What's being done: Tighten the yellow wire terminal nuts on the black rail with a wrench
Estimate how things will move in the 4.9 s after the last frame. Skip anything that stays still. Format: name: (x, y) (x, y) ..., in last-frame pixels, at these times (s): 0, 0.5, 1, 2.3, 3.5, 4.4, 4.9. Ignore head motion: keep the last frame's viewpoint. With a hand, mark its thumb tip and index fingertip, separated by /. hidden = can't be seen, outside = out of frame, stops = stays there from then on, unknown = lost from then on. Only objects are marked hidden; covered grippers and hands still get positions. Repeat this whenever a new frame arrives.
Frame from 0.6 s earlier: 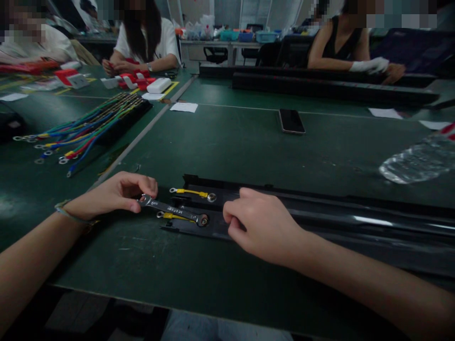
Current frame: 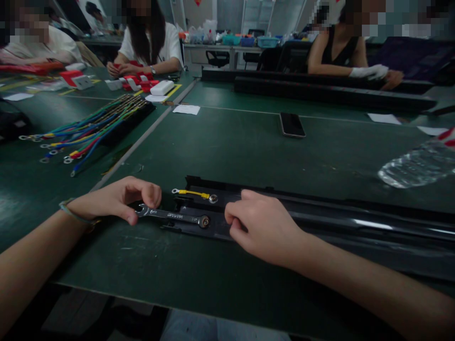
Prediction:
silver combination wrench: (173, 216) (181, 207) (182, 208) (181, 208) (176, 212) (172, 218) (171, 221)
left hand: (138, 221)/(148, 209) (154, 199)/(163, 192) (156, 198)/(162, 187) (164, 214)/(151, 185) (155, 225)/(143, 193) (148, 222)/(142, 209) (144, 225)/(138, 215)

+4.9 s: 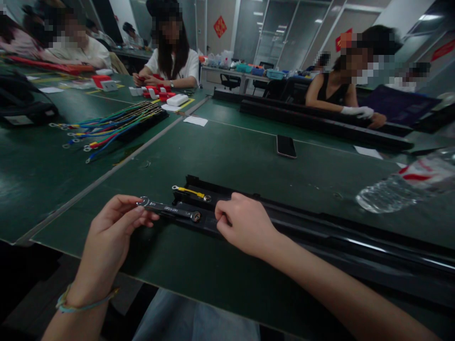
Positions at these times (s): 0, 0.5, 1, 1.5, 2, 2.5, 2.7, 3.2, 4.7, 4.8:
left hand: (147, 209)/(143, 201) (140, 203)/(148, 189) (127, 203)/(143, 191) (128, 203)/(143, 190) (128, 201)/(147, 185) (135, 203)/(141, 196) (138, 203)/(142, 196) (141, 205)/(147, 190) (147, 211)/(148, 195) (143, 215)/(144, 200)

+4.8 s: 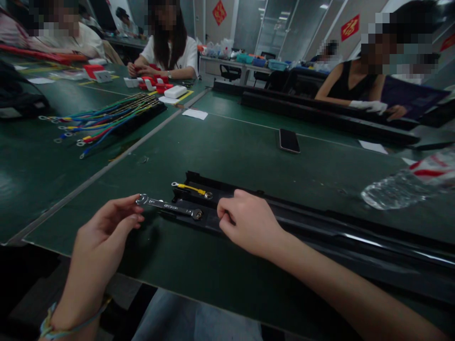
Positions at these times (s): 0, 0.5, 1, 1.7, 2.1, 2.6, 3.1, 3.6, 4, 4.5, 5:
silver combination wrench: (169, 207) (168, 208) (176, 199) (167, 211) (170, 206) (175, 202) (168, 209) (175, 202) (169, 210) (179, 198) (175, 202)
left hand: (141, 214)/(142, 198) (141, 220)/(139, 200) (160, 204)/(157, 179) (146, 226)/(138, 206) (149, 212)/(146, 193) (155, 210)/(153, 184) (141, 225)/(141, 200) (150, 210)/(152, 187) (142, 220)/(140, 204) (155, 183)/(157, 178) (151, 191)/(154, 186)

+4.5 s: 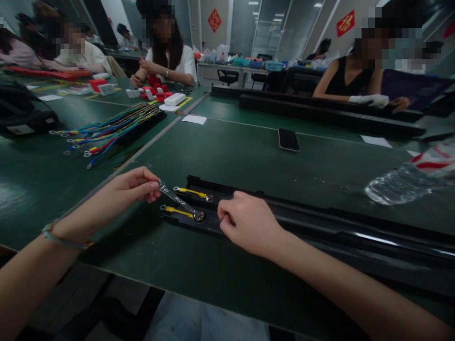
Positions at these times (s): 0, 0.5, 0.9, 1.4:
silver combination wrench: (181, 202) (177, 206) (172, 210) (179, 205)
left hand: (158, 188)/(159, 184) (154, 197)/(156, 191) (144, 214)/(148, 197) (160, 204)/(160, 183)
right hand: (226, 217)/(225, 223) (227, 215)/(225, 220) (228, 220)/(223, 212) (243, 240)/(252, 207)

